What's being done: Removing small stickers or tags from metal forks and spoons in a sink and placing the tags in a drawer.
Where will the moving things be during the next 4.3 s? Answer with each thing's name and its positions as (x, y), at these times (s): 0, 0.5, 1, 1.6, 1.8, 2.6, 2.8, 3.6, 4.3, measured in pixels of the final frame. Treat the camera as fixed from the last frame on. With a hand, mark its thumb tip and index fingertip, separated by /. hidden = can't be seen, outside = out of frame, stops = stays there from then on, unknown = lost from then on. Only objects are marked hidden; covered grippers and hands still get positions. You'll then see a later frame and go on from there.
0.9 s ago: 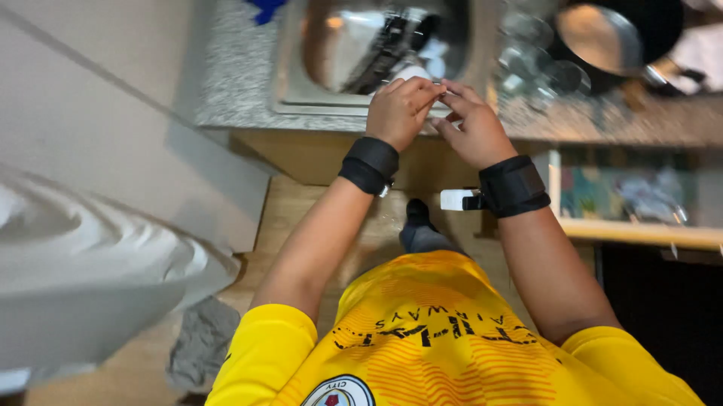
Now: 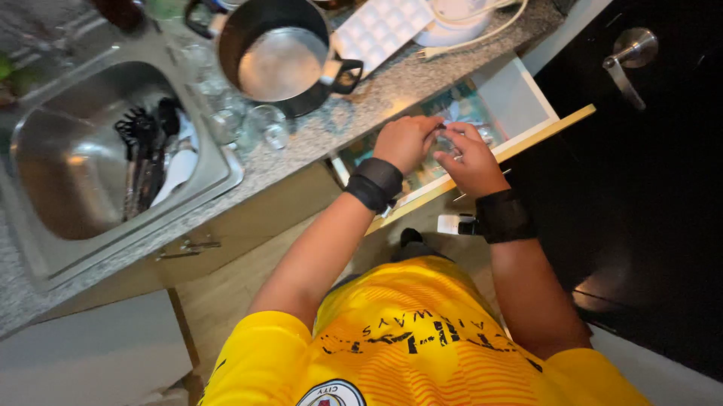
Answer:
bunch of black and metal utensils: (145, 156) (145, 156) (145, 156) (145, 156) (145, 156) (99, 158) (101, 154) (100, 165) (84, 175)
left hand: (435, 135)/(441, 123) (425, 134)/(421, 126) (265, 245)/(260, 239) (140, 372)/(133, 360) (111, 345)/(104, 332) (40, 168)/(40, 163) (55, 171)/(55, 165) (69, 189)/(69, 181) (60, 186)/(61, 178)
right hand: (438, 159)/(441, 134) (435, 137)/(430, 121) (281, 245)/(271, 233) (151, 365)/(134, 359) (119, 340)/(110, 331) (125, 148)/(135, 156) (151, 159)/(164, 164) (129, 187)/(145, 191) (175, 208)/(183, 208)

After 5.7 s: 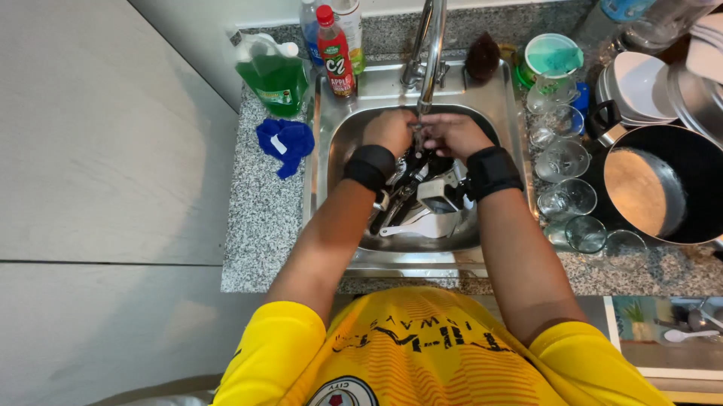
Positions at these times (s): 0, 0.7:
left hand: (411, 129)/(414, 122) (421, 118)/(415, 112)
right hand: (433, 128)/(421, 125) (427, 110)/(426, 109)

